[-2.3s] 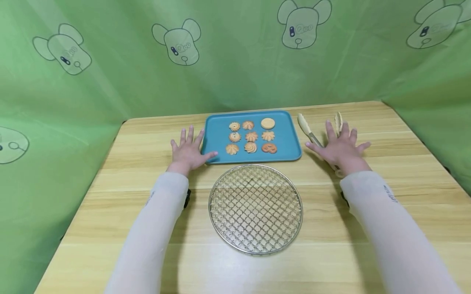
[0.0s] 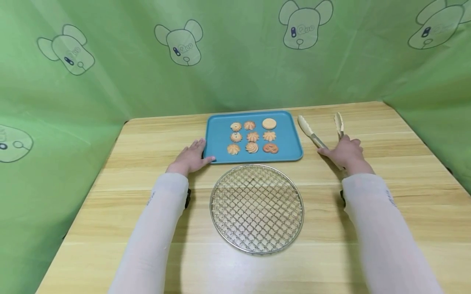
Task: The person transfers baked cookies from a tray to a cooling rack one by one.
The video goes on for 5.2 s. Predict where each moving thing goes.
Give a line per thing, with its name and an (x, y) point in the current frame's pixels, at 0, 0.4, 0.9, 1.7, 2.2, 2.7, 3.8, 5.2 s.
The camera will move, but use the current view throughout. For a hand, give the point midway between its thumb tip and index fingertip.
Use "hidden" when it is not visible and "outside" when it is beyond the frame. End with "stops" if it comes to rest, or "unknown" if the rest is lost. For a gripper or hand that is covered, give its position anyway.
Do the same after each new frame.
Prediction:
metal tongs with cream tips: (313, 136) (315, 133) (316, 130) (308, 136) (310, 139) (304, 147) (297, 157) (299, 151)
right hand: (341, 145) (344, 143) (343, 134) (333, 132) (334, 134) (327, 141) (315, 149) (316, 147)

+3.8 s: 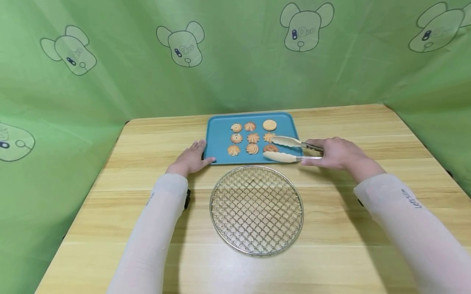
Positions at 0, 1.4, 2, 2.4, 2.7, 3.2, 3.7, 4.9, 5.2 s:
metal tongs with cream tips: (297, 158) (299, 153) (296, 156) (289, 164) (284, 171) (277, 182) (269, 194) (261, 211) (260, 212)
pretzel-shaped cookie: (271, 149) (271, 144) (266, 146) (257, 154) (250, 164) (242, 176) (233, 189) (225, 212) (225, 212)
right hand: (315, 151) (316, 148) (314, 151) (307, 158) (301, 165) (293, 176) (285, 187) (275, 203) (274, 203)

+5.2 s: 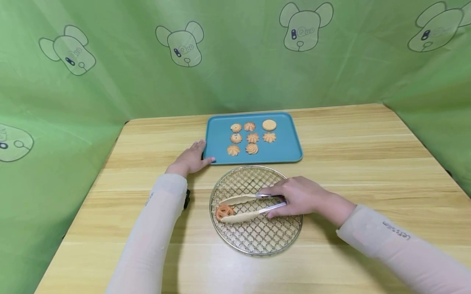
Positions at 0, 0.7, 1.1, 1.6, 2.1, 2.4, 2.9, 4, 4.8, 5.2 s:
metal tongs with cream tips: (260, 212) (260, 210) (260, 200) (260, 189) (263, 178) (268, 171) (274, 161) (284, 153) stops
right hand: (274, 203) (275, 196) (276, 186) (279, 176) (284, 167) (290, 161) (298, 154) (305, 148) stops

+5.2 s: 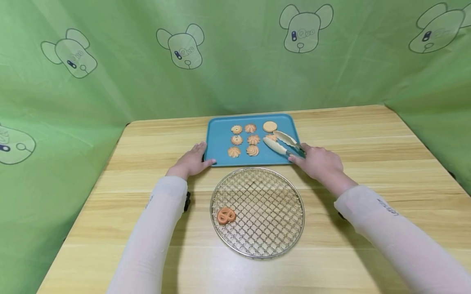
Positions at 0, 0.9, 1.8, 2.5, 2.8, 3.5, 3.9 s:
metal tongs with cream tips: (287, 153) (291, 155) (284, 174) (284, 188) (282, 197) (281, 215) (282, 225)
star-shaped piped cookie: (272, 139) (271, 139) (256, 157) (250, 174) (246, 186) (241, 210) (242, 224)
right hand: (306, 150) (310, 153) (304, 169) (301, 182) (299, 191) (295, 206) (297, 214)

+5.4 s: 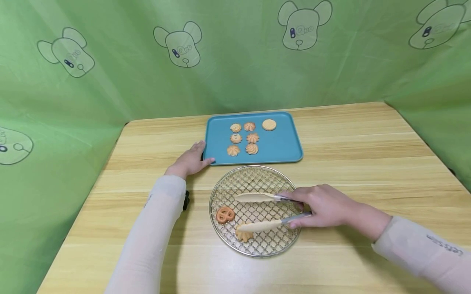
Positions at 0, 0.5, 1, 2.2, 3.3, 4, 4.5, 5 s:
metal tongs with cream tips: (283, 222) (277, 210) (274, 190) (280, 146) (282, 140) (282, 139) (288, 139) (290, 142)
right hand: (295, 207) (292, 192) (293, 176) (305, 138) (301, 135) (301, 136) (306, 137) (309, 140)

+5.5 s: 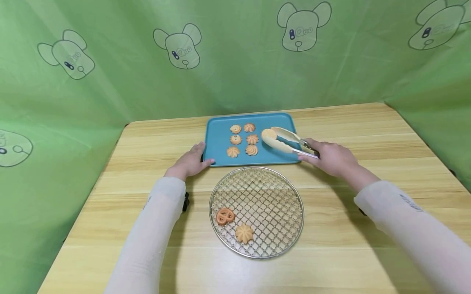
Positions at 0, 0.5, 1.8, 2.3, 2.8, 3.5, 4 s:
metal tongs with cream tips: (293, 150) (295, 161) (305, 194) (307, 207) (311, 219) (314, 226) (314, 226)
round flat biscuit: (269, 135) (266, 146) (265, 186) (265, 205) (268, 222) (270, 232) (270, 231)
right hand: (312, 147) (313, 157) (321, 187) (321, 197) (322, 207) stops

